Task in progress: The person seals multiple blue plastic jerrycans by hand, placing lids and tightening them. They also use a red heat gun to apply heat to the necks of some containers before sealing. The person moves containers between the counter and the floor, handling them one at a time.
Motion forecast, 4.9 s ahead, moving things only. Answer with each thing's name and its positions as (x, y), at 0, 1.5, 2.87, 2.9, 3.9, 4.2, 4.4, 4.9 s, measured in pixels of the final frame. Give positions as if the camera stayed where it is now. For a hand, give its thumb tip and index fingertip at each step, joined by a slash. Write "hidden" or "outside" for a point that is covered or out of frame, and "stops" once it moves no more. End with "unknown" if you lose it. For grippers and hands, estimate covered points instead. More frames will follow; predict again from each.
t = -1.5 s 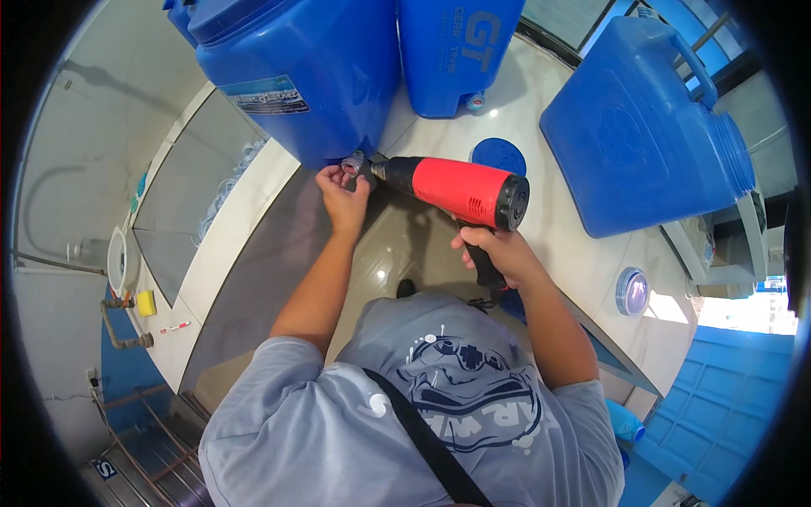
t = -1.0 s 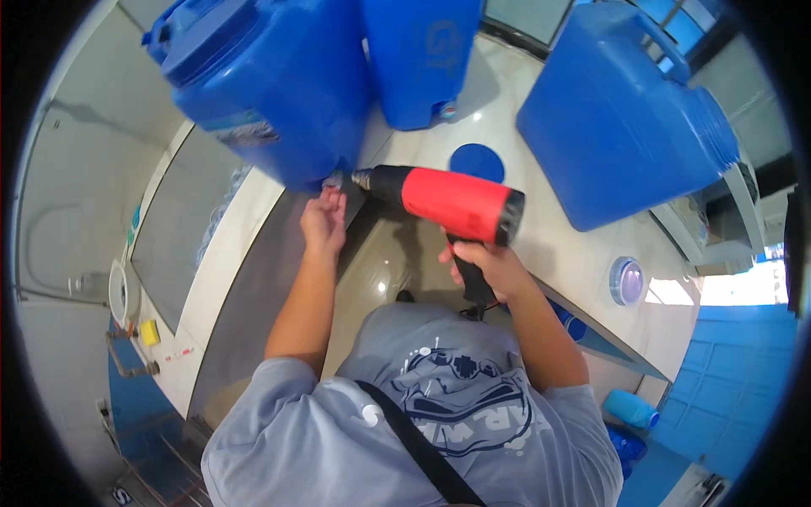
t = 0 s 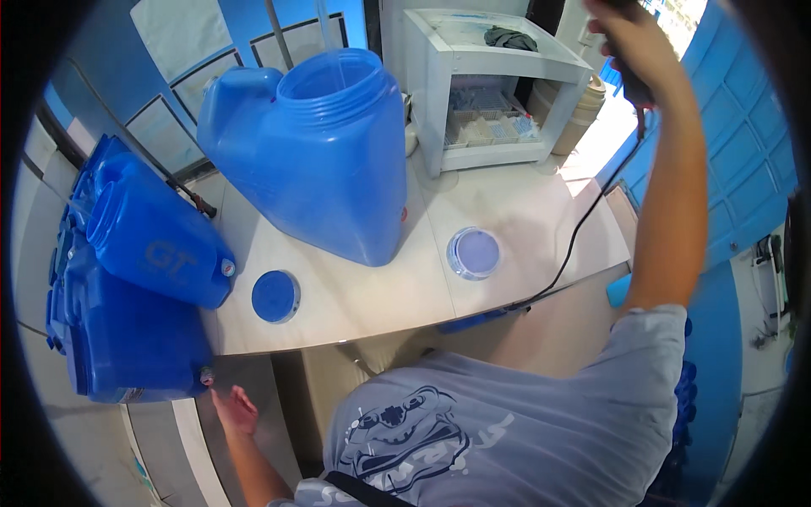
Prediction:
red and black heat gun: (623, 38) (462, 16) stops
left hand: (210, 386)/(234, 387) (241, 366)/(219, 353) (232, 194)/(214, 189) (234, 195)/(216, 190) (112, 186)/(111, 160) (111, 188)/(108, 186) (105, 197)/(106, 191) (106, 188)/(111, 180)
right hand: (602, 16)/(604, 26) (394, 46)/(377, 37) (509, 287)/(504, 283) (508, 296)/(504, 292) (269, 342)/(260, 338) (233, 250)/(231, 247) (224, 223)/(227, 218) (200, 203)/(201, 208)

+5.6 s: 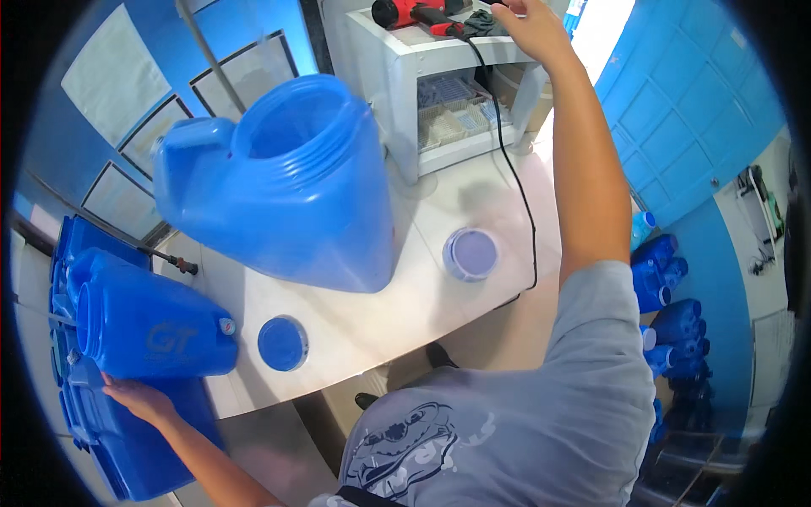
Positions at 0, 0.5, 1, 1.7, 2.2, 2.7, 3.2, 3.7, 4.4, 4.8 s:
dark grey cloth: (482, 22) (476, 26) (383, 356) (195, 359) (174, 312) (145, 234) (238, 235) (316, 338) (486, 26) (494, 26)
round blue lid: (283, 343) (283, 343) (283, 343) (283, 343) (283, 343) (283, 343) (254, 391) (84, 301) (84, 324) (88, 317)
left hand: (105, 388)/(102, 361) (123, 382)/(125, 372) (129, 388)/(124, 362) (207, 466)/(222, 434) (211, 468)/(230, 441) (307, 380)/(276, 347) (282, 408)/(241, 372) (96, 313)/(75, 272) (72, 283)/(87, 282) (96, 321)/(76, 290)
right hand: (488, 6)/(508, 1) (473, 25)/(486, 9) (375, 361)/(314, 349) (206, 381)/(201, 382) (186, 338)/(173, 339) (141, 260)/(143, 253) (210, 262)/(195, 248) (286, 359)/(287, 351) outside (344, 141)/(343, 136)

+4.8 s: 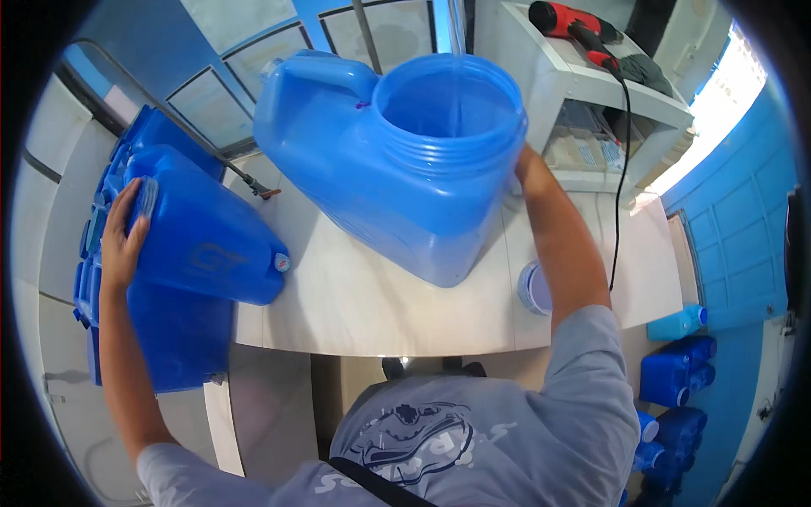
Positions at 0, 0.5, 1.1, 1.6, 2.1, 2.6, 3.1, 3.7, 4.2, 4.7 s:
round blue lid: (139, 209) (146, 201) (145, 200) (140, 203) (132, 202) (131, 201) (133, 202) (350, 324) (355, 311) (355, 311)
blue lid with white printed seal band: (535, 288) (535, 288) (535, 288) (535, 288) (535, 288) (535, 288) (538, 275) (471, 336) (440, 332) (521, 310)
translucent plastic inner cap: (539, 288) (539, 288) (539, 288) (539, 288) (539, 288) (515, 293) (482, 305) hidden hidden hidden
left hand: (147, 217)/(136, 179) (152, 223)/(130, 183) (145, 249)/(132, 184) (140, 259)/(122, 174) (136, 232)/(145, 154) (144, 194)/(143, 147) (144, 181)/(138, 160) (352, 352)/(355, 292) (443, 332)/(437, 291) (482, 341)/(490, 302)
right hand: (466, 127)/(465, 122) (484, 150)/(487, 144) (568, 185)/(564, 172) (547, 204)/(545, 193) (561, 251)/(574, 243) (499, 321)/(528, 268) (526, 295)/(555, 251) (479, 368)/(478, 302) (440, 364)/(458, 301) (508, 329)/(548, 279)

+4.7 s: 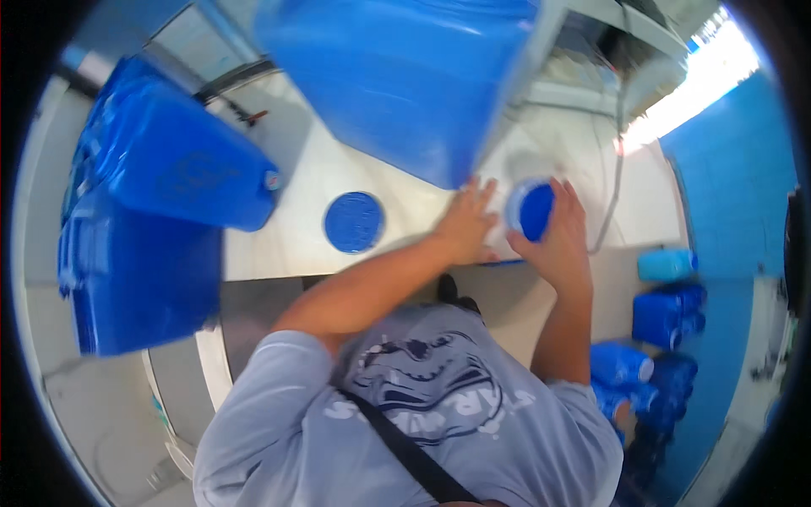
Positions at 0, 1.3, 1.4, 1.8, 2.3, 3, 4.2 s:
blue lid with white printed seal band: (532, 212) (310, 249) (312, 250) (431, 233) (384, 252) stops
translucent plastic inner cap: hidden hidden hidden hidden (138, 96) (154, 98) (163, 93)
left hand: (488, 253)/(494, 213) (135, 98)/(138, 99) (135, 96)/(136, 96) (128, 86)/(138, 84) (99, 151)/(97, 143) (136, 140)/(120, 142) (145, 127)/(123, 153)
right hand: (518, 234)/(557, 181) (358, 286)/(299, 211) (358, 286)/(301, 206) (434, 261)/(432, 206) (127, 87)/(143, 71) (153, 86)/(150, 82) (136, 95)/(138, 88)

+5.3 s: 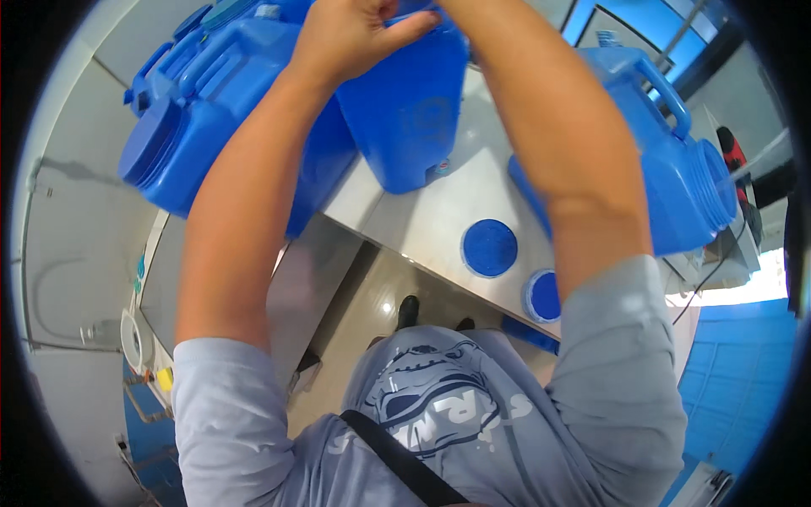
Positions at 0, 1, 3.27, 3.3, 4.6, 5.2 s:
blue jerrycan with GT logo: (405, 108) (405, 108) (405, 108) (405, 108) (369, 220) (461, 356)
blue lid with white printed seal band: (544, 295) (544, 295) outside outside (334, 169) (515, 416)
left hand: (429, 23)/(394, 12) (429, 19)/outside (399, 15)/outside (410, 12)/outside (299, 22)/(316, 15) (449, 374)/(458, 357)
right hand: outside outside outside outside (477, 365)/(511, 325) (494, 427)/(509, 415)

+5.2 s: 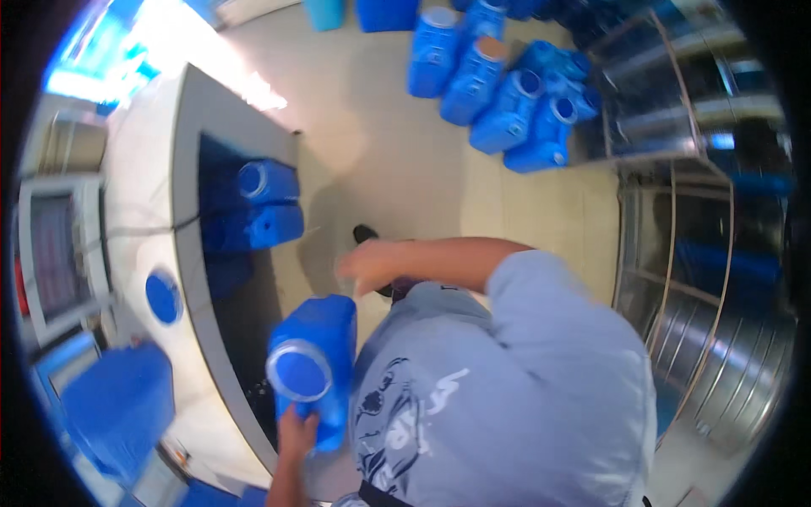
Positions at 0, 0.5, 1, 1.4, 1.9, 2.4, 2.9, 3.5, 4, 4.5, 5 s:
blue jerrycan with GT logo: (314, 368) (398, 283) (460, 197) (473, 183) (473, 183) hidden hidden hidden hidden hidden hidden
blue jerrycan with printed label: outside outside outside outside outside outside outside outside outside outside (220, 495)
blue lid with white printed seal band: (299, 370) (437, 252) (497, 169) (511, 163) hidden hidden hidden hidden hidden hidden hidden
plain dark blue screw lid: hidden hidden hidden hidden hidden outside outside (186, 485) (202, 457) (205, 461) (182, 498)
left hand: (316, 417)/(304, 403) (415, 295)/(395, 287) (475, 208)/(464, 200) (348, 282)/(332, 275) outside outside outside (199, 487)/(191, 490) (202, 488)/(196, 489) outside outside
right hand: (361, 294)/(342, 276) (610, 303)/(614, 301) (599, 331)/(602, 333) (537, 202)/(536, 198) (340, 253)/(327, 245) (253, 452)/(246, 451) (184, 474)/(193, 462) (218, 470)/(180, 464) (221, 437)/(192, 452) (200, 450)/(200, 441) (184, 475)/(173, 474)

